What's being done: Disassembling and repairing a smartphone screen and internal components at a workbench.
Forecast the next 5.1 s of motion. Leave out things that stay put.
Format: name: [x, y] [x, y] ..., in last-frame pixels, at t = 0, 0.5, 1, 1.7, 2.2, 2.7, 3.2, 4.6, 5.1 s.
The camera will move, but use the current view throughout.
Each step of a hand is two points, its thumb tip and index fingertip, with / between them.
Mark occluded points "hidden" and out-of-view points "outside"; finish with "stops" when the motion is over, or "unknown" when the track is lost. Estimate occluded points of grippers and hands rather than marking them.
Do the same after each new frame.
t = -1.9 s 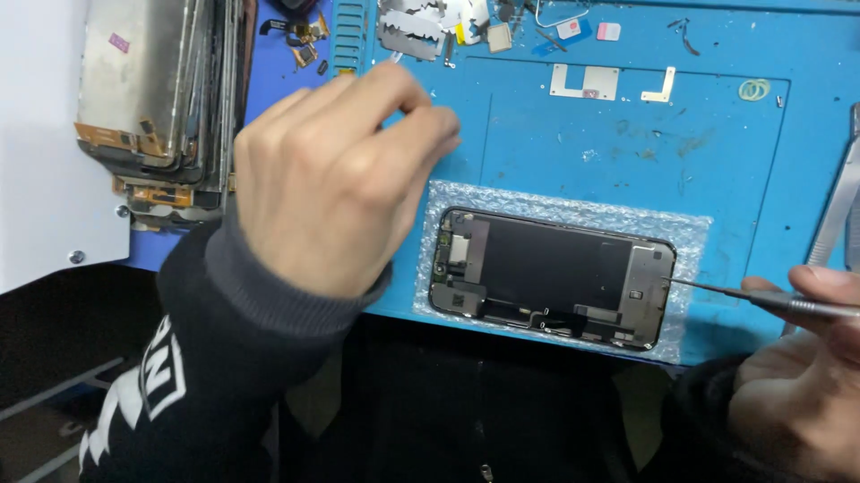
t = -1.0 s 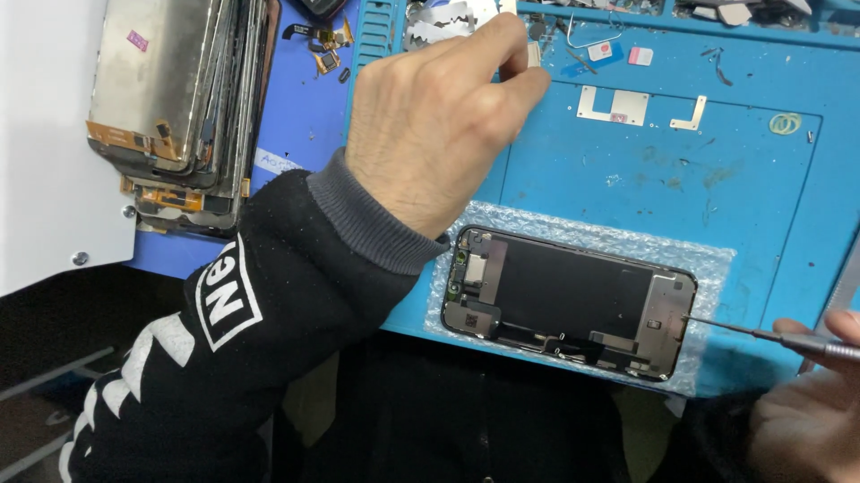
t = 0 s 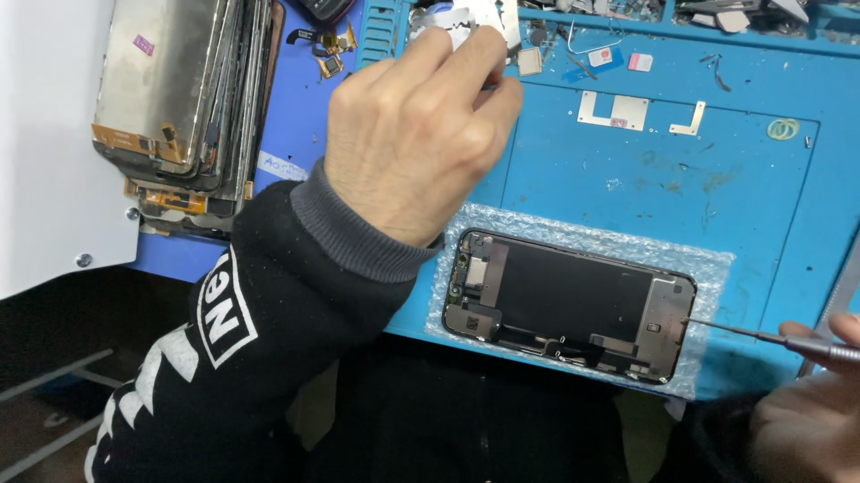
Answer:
smartphone screen assembly: [570, 306] [570, 306] [570, 306] [579, 295] [627, 354] [652, 389] [640, 388] [613, 464] [624, 459]
silver precision screwdriver: [814, 347] [817, 346] [815, 347] outside outside outside outside outside outside
left hand: [486, 89]/[495, 86] [474, 101]/[482, 102] [438, 74]/[487, 59] [669, 408]/[711, 284] outside/[789, 320] outside/[859, 378] outside/[804, 373] outside/[724, 443] outside/[731, 424]
right hand: [823, 370]/[827, 347] [844, 378]/[830, 348] outside/[828, 350] outside outside outside outside outside outside

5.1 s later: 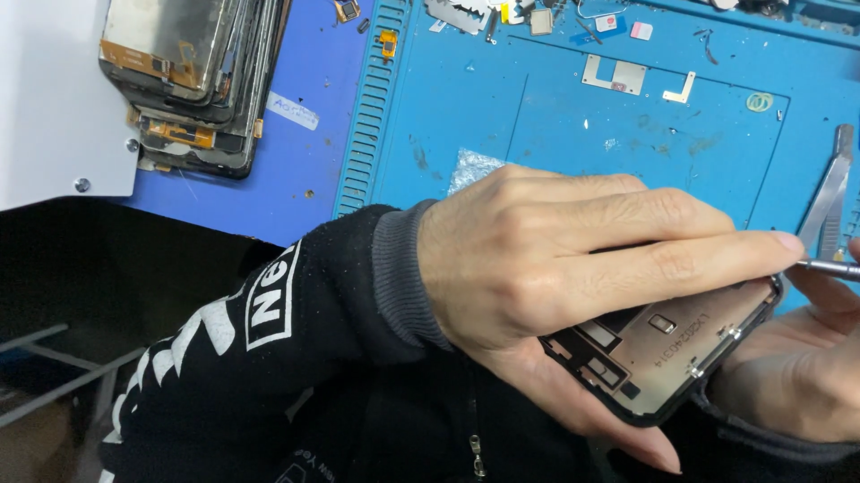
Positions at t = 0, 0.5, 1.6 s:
smartphone screen assembly: [638, 325] [643, 326] [635, 286]
silver precision screwdriver: [830, 268] [835, 268] [740, 350]
left hand: [621, 436]/[742, 249] [618, 434]/[744, 253] [663, 432]/[784, 271]
right hand: [829, 283]/[851, 256] [778, 271]/[847, 262] [788, 344]/[763, 324]

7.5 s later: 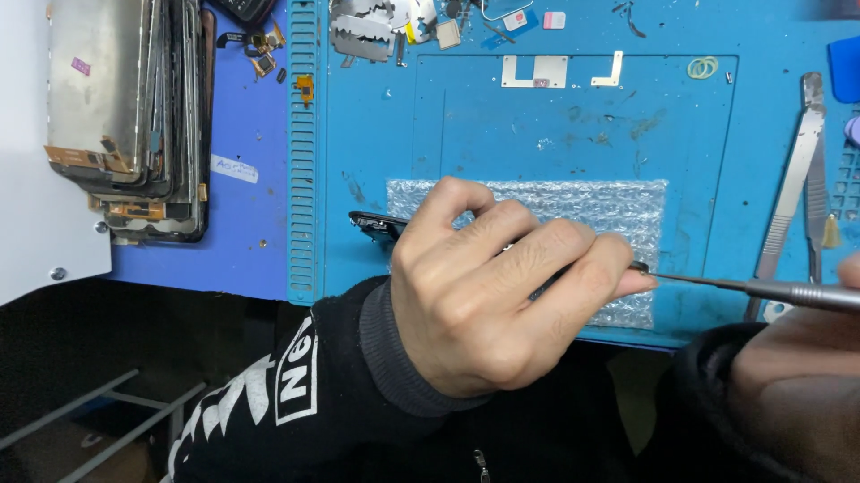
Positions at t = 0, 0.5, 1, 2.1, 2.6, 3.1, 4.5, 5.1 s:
smartphone screen assembly: [504, 252] [505, 251] [507, 248] [498, 245] [521, 221] [489, 228] [483, 243] [483, 243]
silver precision screwdriver: hidden hidden [808, 283] hidden hidden [808, 254] [782, 256] [789, 254]
left hand: [635, 272]/[609, 246] [638, 270]/[612, 243] [642, 270]/[615, 242] [511, 234]/[574, 180] [516, 247]/[499, 123] [544, 241]/[555, 159] [367, 75]/[392, 72] [340, 73]/[346, 50]

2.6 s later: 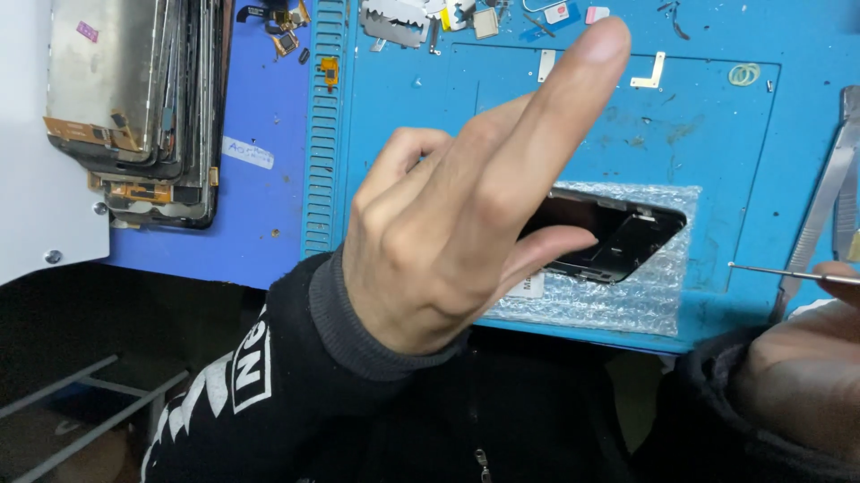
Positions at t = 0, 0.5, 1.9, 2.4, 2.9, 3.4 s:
smartphone screen assembly: [544, 225] [511, 232] [504, 246] [504, 246] [505, 238] [520, 240]
silver precision screwdriver: hidden [817, 272] [786, 272] [793, 271] [805, 265] [813, 268]
left hand: [539, 252]/[550, 125] [571, 247]/[600, 166] [392, 66]/[418, 65] [373, 61]/[384, 38] [551, 305]/[530, 169] [548, 302]/[549, 181]

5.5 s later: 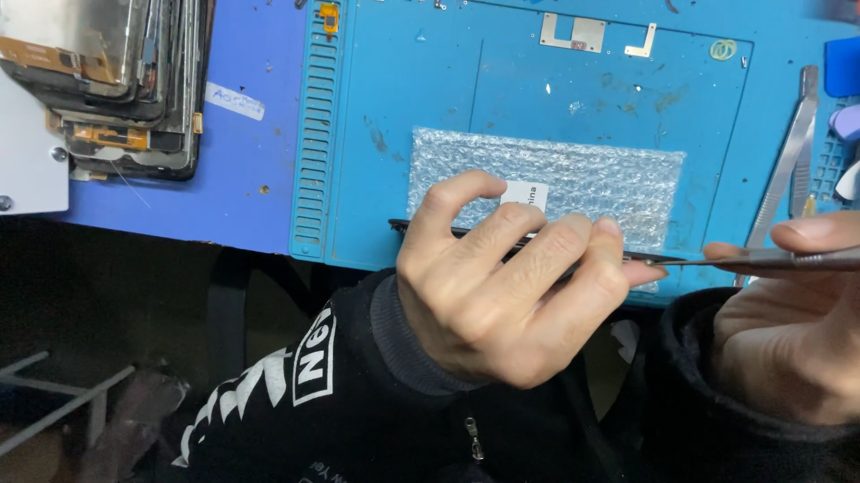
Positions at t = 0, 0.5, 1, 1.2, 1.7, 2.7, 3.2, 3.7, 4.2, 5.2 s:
smartphone screen assembly: [535, 243] [542, 242] [545, 242] [545, 252] [560, 233] [535, 235] [543, 227] [525, 212] [536, 215] [535, 221]
silver precision screwdriver: hidden [824, 285] [849, 285] outside outside [828, 247] [834, 237] [827, 185] [781, 199] [778, 207]
left hand: [645, 265]/[598, 235] [649, 261]/[603, 239] [666, 268]/[606, 249] [682, 277]/[636, 250] [689, 269]/[638, 239] [643, 244]/[598, 226] [655, 246]/[605, 226] [608, 218]/[583, 174] [619, 213]/[617, 223] [424, 12]/[458, 15]

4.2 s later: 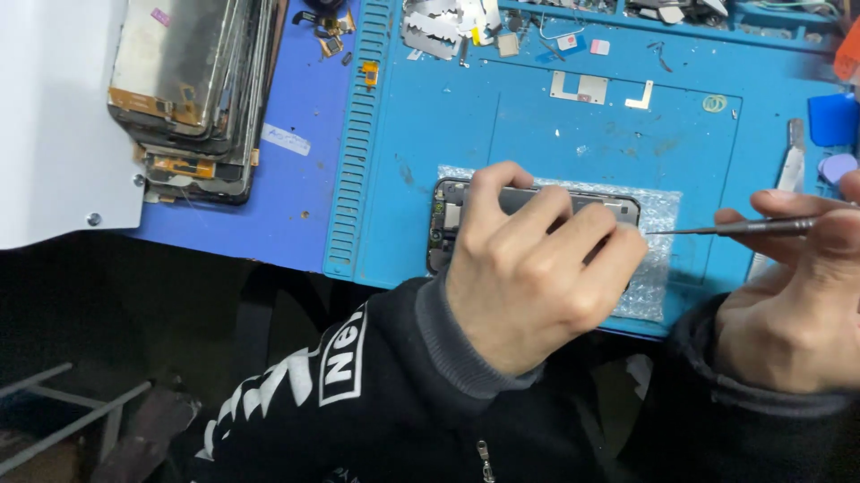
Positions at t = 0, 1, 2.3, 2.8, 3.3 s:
smartphone screen assembly: [533, 233] [533, 239] [597, 251] [582, 274] [573, 274]
silver precision screwdriver: [766, 227] [768, 236] hidden [801, 314] hidden
left hand: [605, 230]/[603, 239] [437, 55]/[466, 58] [528, 243]/[581, 208] [608, 287]/[617, 242] [627, 292]/[620, 247]
right hand: [835, 251]/[816, 212] [834, 256]/[783, 243] unknown

